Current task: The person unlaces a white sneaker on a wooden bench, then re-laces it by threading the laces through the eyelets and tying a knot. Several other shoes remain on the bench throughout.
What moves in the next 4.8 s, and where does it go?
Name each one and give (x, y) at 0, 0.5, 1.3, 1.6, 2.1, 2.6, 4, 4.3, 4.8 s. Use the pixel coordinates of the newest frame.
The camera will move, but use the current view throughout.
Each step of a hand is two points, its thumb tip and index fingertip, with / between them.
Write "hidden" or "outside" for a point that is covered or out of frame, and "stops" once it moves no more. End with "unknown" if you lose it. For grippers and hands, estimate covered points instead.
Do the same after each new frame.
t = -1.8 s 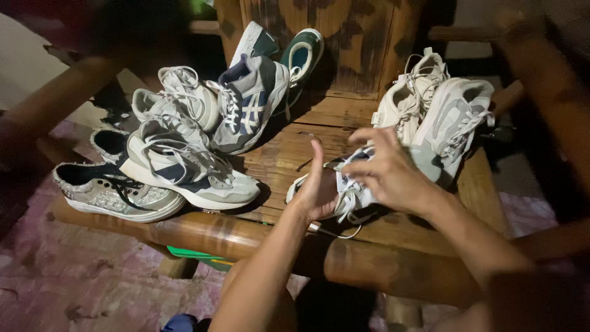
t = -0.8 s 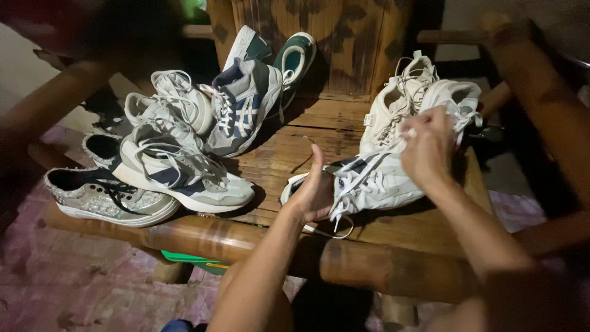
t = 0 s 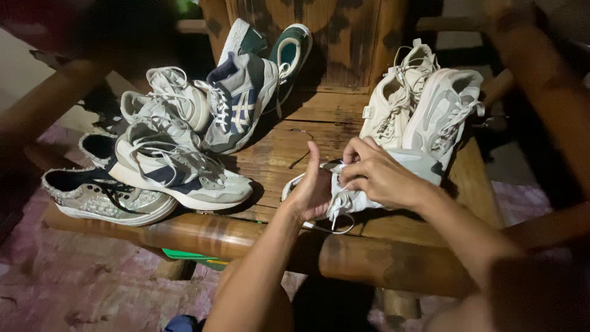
white and grey sneaker with navy patches and white laces: (358, 184) (363, 188) (351, 163) (336, 154) (316, 133) (294, 127) (327, 142) (339, 165) (360, 184)
left hand: (307, 143)/(362, 173) (315, 143)/(362, 167) (337, 161)/(349, 168) (315, 146)/(327, 159) (279, 132)/(300, 140) (254, 127)/(283, 134) (285, 134)/(312, 143) (310, 140)/(322, 164) (346, 165)/(354, 172)
right hand: (348, 193)/(344, 188) (359, 156)/(352, 157) (342, 170)/(344, 166) (334, 178)/(336, 177) (320, 212)/(311, 203) (333, 220)/(321, 217) (325, 229)/(327, 229) (346, 171)/(330, 174) (373, 145)/(367, 143)

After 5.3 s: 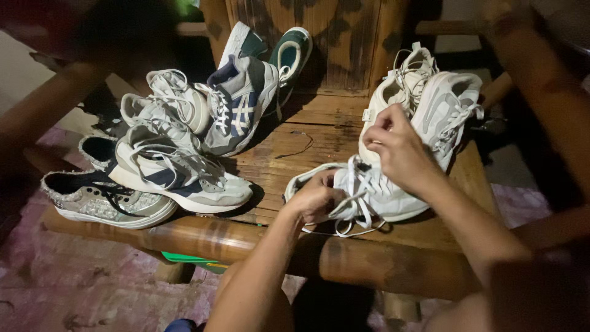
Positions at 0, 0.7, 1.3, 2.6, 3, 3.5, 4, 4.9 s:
white and grey sneaker with navy patches and white laces: (360, 192) (367, 196) (365, 198) (351, 170) (346, 166) (327, 149) (307, 138) (293, 130)
left hand: (343, 201)/(356, 180) (343, 201)/(353, 184) (340, 203)/(350, 188) (338, 178)/(342, 168) (327, 153)/(336, 166) (298, 143)/(310, 153) (272, 133)/(287, 137) (257, 133)/(275, 134)
right hand: (372, 147)/(363, 152) (377, 153)/(370, 144) (427, 139)/(418, 128) (350, 172)/(352, 175) (340, 174)/(339, 165) (331, 202)/(328, 198) (330, 231)/(337, 237) (403, 241)/(398, 252)

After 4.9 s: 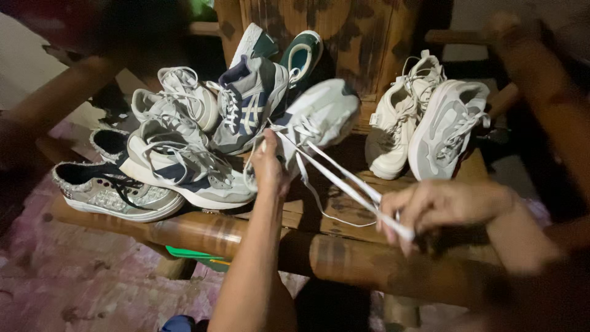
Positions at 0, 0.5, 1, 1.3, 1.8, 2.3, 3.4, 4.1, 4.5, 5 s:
white and grey sneaker with navy patches and white laces: (302, 131) (356, 162) (347, 163) (347, 170) (354, 184) (352, 178) (355, 189) (353, 186) (358, 192) (364, 199)
left hand: (267, 132)/(284, 134) (336, 154)/(342, 168) (320, 144)/(338, 156) (341, 172)/(331, 157) (349, 188)/(350, 165) (343, 183)/(344, 159) (343, 197)/(342, 174) (343, 195)/(339, 172) (352, 197)/(351, 174) (355, 204)/(356, 180)
right hand: (412, 242)/(406, 251) (348, 178)/(350, 175) (342, 181)/(344, 185) (388, 149)/(378, 140) (374, 161)/(370, 163) (364, 177)/(344, 180) (366, 164)/(368, 174) (380, 160)/(368, 166) (363, 180)/(365, 183) (415, 153)/(408, 148)

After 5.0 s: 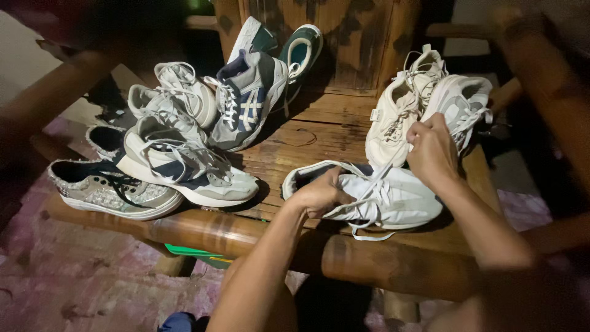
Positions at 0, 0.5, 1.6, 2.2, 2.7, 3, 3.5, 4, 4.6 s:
white and grey sneaker with navy patches and white laces: (364, 196) (376, 213) (335, 160) (337, 165) (325, 155) (309, 146) (309, 145) (300, 140) (283, 132)
left hand: (355, 201)/(356, 177) (362, 220)/(367, 193) (335, 148)/(350, 149) (338, 148)/(345, 156) (308, 135)/(325, 141) (280, 128)/(304, 129) (282, 126)/(303, 131) (267, 124)/(291, 125) (243, 123)/(270, 117)
right hand: (415, 149)/(409, 144) (441, 145)/(439, 130) (351, 159)/(354, 151) (350, 171)/(357, 165) (341, 186)/(334, 177) (334, 203)/(326, 193) (332, 198)/(322, 184) (352, 238)/(334, 238) (385, 177)/(368, 171)

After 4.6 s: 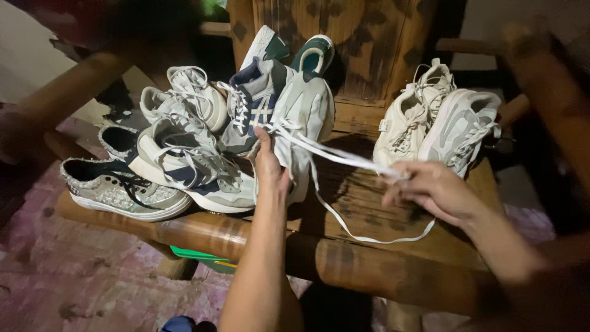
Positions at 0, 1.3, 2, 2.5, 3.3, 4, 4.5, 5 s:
white and grey sneaker with navy patches and white laces: (295, 138) (329, 157) (316, 155) (343, 175) (343, 181) (351, 187) (356, 186) (345, 188)
left hand: (257, 129)/(283, 123) (314, 142)/(326, 148) (285, 133)/(319, 131) (336, 142)/(355, 160) (343, 186)/(349, 172) (347, 190)/(352, 177) (345, 195)/(349, 176) (343, 193)/(348, 176)
right hand: (398, 186)/(381, 180) (362, 200)/(363, 199) (406, 199)/(399, 186) (368, 172)/(348, 174) (357, 175)/(356, 174) (373, 158)/(358, 149) (413, 122)/(401, 123) (373, 157)/(365, 166)

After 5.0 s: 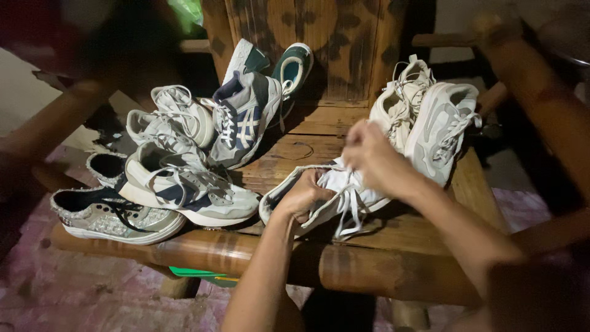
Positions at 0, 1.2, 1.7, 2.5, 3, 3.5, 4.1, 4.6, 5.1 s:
white and grey sneaker with navy patches and white laces: (336, 192) (347, 201) (356, 214) (331, 180) (316, 171) (314, 162) (310, 164) (321, 169) (307, 159)
left hand: (333, 197)/(337, 179) (341, 208)/(344, 184) (351, 221)/(355, 197) (339, 179)/(339, 166) (314, 166)/(318, 163) (300, 151)/(309, 169) (294, 149)/(306, 164) (314, 157)/(319, 162) (286, 147)/(297, 149)
right hand: (358, 159)/(351, 169) (383, 135)/(376, 134) (362, 150)/(361, 152) (346, 169)/(352, 162) (329, 173)/(333, 170) (325, 193)/(329, 195) (333, 200)/(336, 208) (328, 166)/(331, 165) (347, 234)/(347, 233)

